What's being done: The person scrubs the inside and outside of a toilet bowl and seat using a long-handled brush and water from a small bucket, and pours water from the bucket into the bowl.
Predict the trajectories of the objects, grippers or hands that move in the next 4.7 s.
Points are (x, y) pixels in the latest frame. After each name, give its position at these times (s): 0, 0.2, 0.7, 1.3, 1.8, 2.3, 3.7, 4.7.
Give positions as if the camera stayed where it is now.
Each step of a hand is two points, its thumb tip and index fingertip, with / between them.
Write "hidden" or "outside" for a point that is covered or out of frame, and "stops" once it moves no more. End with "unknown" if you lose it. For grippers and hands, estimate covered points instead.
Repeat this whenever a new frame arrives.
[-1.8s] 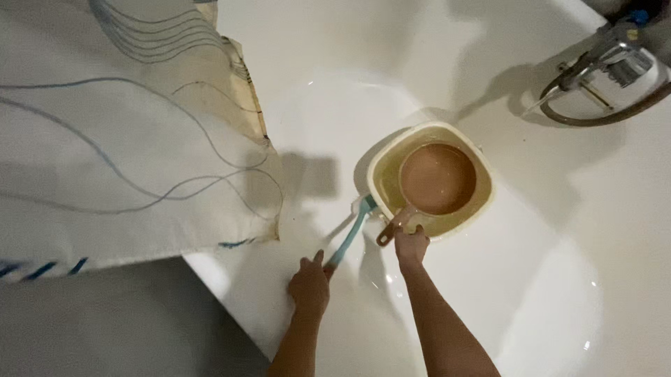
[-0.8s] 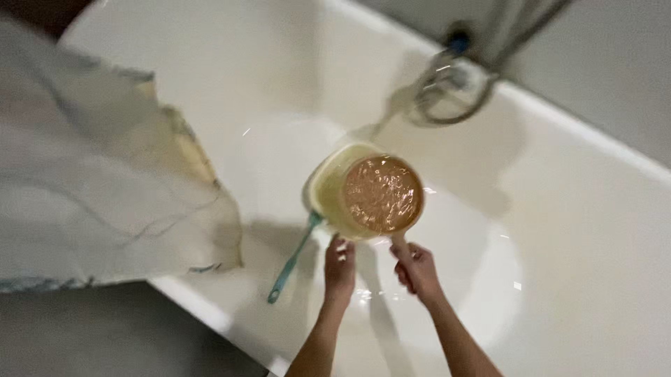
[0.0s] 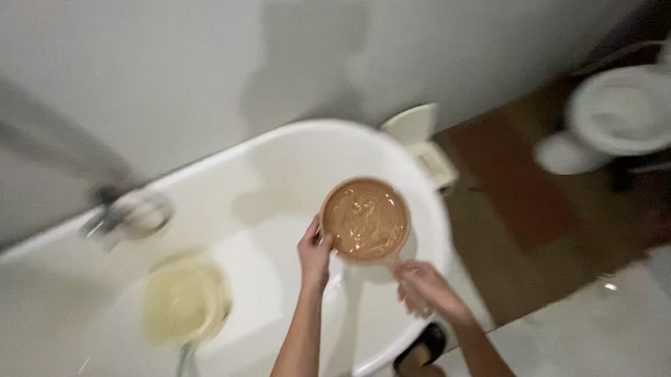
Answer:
orange plastic water dipper: (365, 220) (455, 211) (658, 233) outside outside outside outside outside
left hand: (331, 236)/(320, 216) (397, 219)/(388, 197) (556, 206)/(556, 193) (655, 132)/(642, 137) outside outside (665, 19)/(667, 21) outside
right hand: (394, 268)/(395, 281) (454, 264)/(453, 281) (603, 282)/(599, 292) outside outside outside outside outside

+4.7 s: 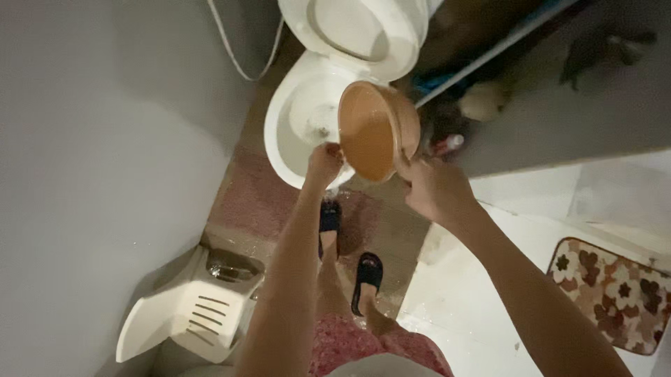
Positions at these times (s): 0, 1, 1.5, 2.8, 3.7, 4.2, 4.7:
orange plastic water dipper: (377, 131) (385, 144) (266, 254) outside outside outside outside
left hand: (339, 153)/(340, 149) (311, 164)/(316, 163) (246, 289)/(244, 277) outside outside outside outside
right hand: (411, 185)/(405, 166) (393, 196)/(397, 216) (308, 305)/(311, 308) outside outside outside outside

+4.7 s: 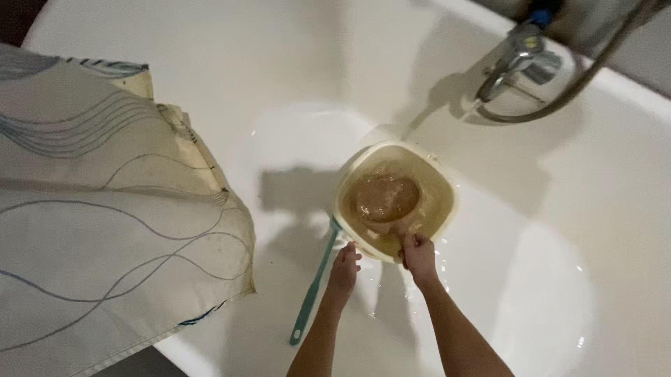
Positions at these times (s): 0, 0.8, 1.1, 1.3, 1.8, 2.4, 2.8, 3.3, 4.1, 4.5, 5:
orange plastic water dipper: (386, 201) outside outside outside outside outside outside outside outside outside outside
left hand: (348, 243)/(355, 245) outside/(497, 365) outside outside outside outside outside outside outside outside outside
right hand: (402, 233)/(403, 246) outside outside outside outside outside outside outside outside outside outside

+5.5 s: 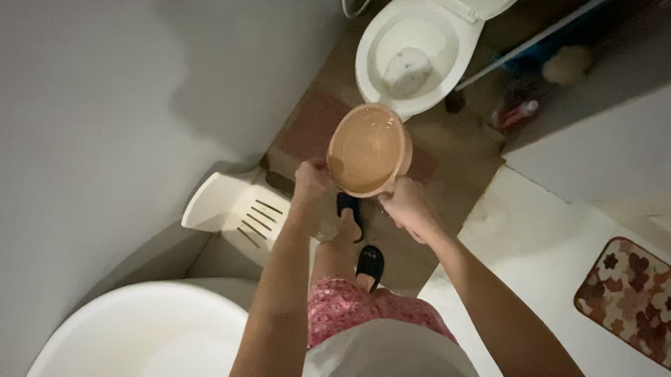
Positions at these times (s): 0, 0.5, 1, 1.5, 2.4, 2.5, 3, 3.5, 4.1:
orange plastic water dipper: (369, 151) (368, 139) (363, 142) (373, 158) (435, 197) (438, 202) (473, 208) (510, 191) (524, 180)
left hand: (330, 173)/(327, 164) (317, 150)/(316, 146) (312, 151)/(316, 149) (327, 157)/(326, 160) (385, 171)/(383, 174) (390, 172)/(391, 171) (417, 172)/(425, 172) (443, 175)/(445, 170) (458, 176)/(452, 167)
right hand: (382, 195)/(387, 192) (379, 186)/(382, 189) (382, 191)/(385, 193) (382, 200)/(388, 200) (417, 249)/(415, 255) (418, 252)/(416, 260) (447, 244)/(439, 259) (485, 235)/(483, 251) (505, 230)/(508, 242)

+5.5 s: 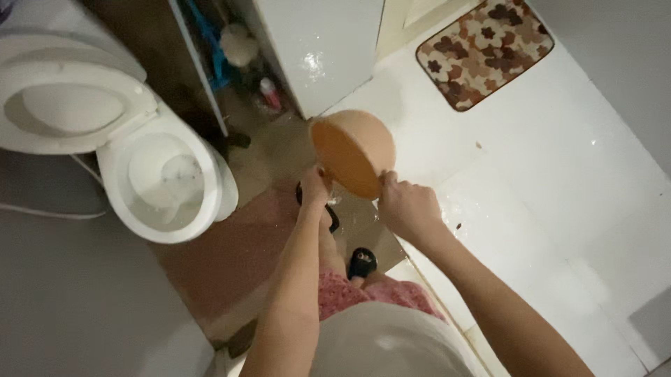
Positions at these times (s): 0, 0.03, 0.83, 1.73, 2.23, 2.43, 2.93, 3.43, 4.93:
orange plastic water dipper: (352, 152) (352, 152) (354, 141) (280, 154) (255, 164) (258, 147) (345, 158) (451, 172) (209, 271)
left hand: (325, 169)/(327, 171) (326, 167)/(328, 169) (323, 176)/(323, 173) (234, 201)/(239, 201) (173, 225)/(177, 225) (179, 221)/(181, 221) (248, 207)/(254, 201) (345, 206)/(350, 206) (205, 310)/(214, 310)
right hand: (388, 193)/(393, 181) (389, 193)/(393, 178) (394, 182)/(395, 165) (327, 197)/(324, 185) (287, 200)/(296, 198) (282, 195)/(291, 194) (362, 209)/(370, 212) (462, 228)/(468, 233) (246, 279)/(273, 278)

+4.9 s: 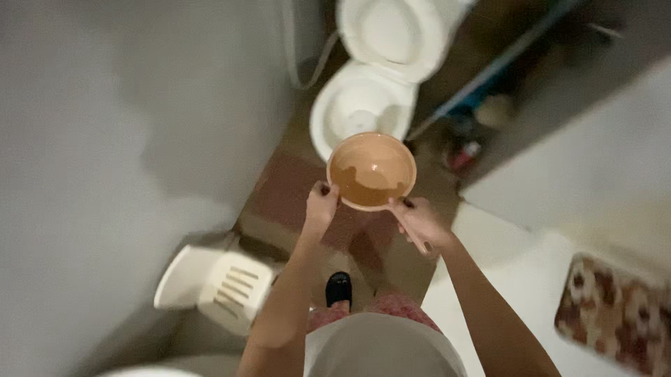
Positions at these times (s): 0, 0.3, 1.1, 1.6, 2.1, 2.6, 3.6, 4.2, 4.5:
orange plastic water dipper: (371, 172) (307, 188) outside outside outside outside outside outside outside
left hand: (335, 186)/(332, 192) (279, 220)/(280, 225) outside outside outside outside outside outside outside
right hand: (390, 201)/(395, 222) (338, 203)/(346, 214) outside outside outside outside outside outside outside

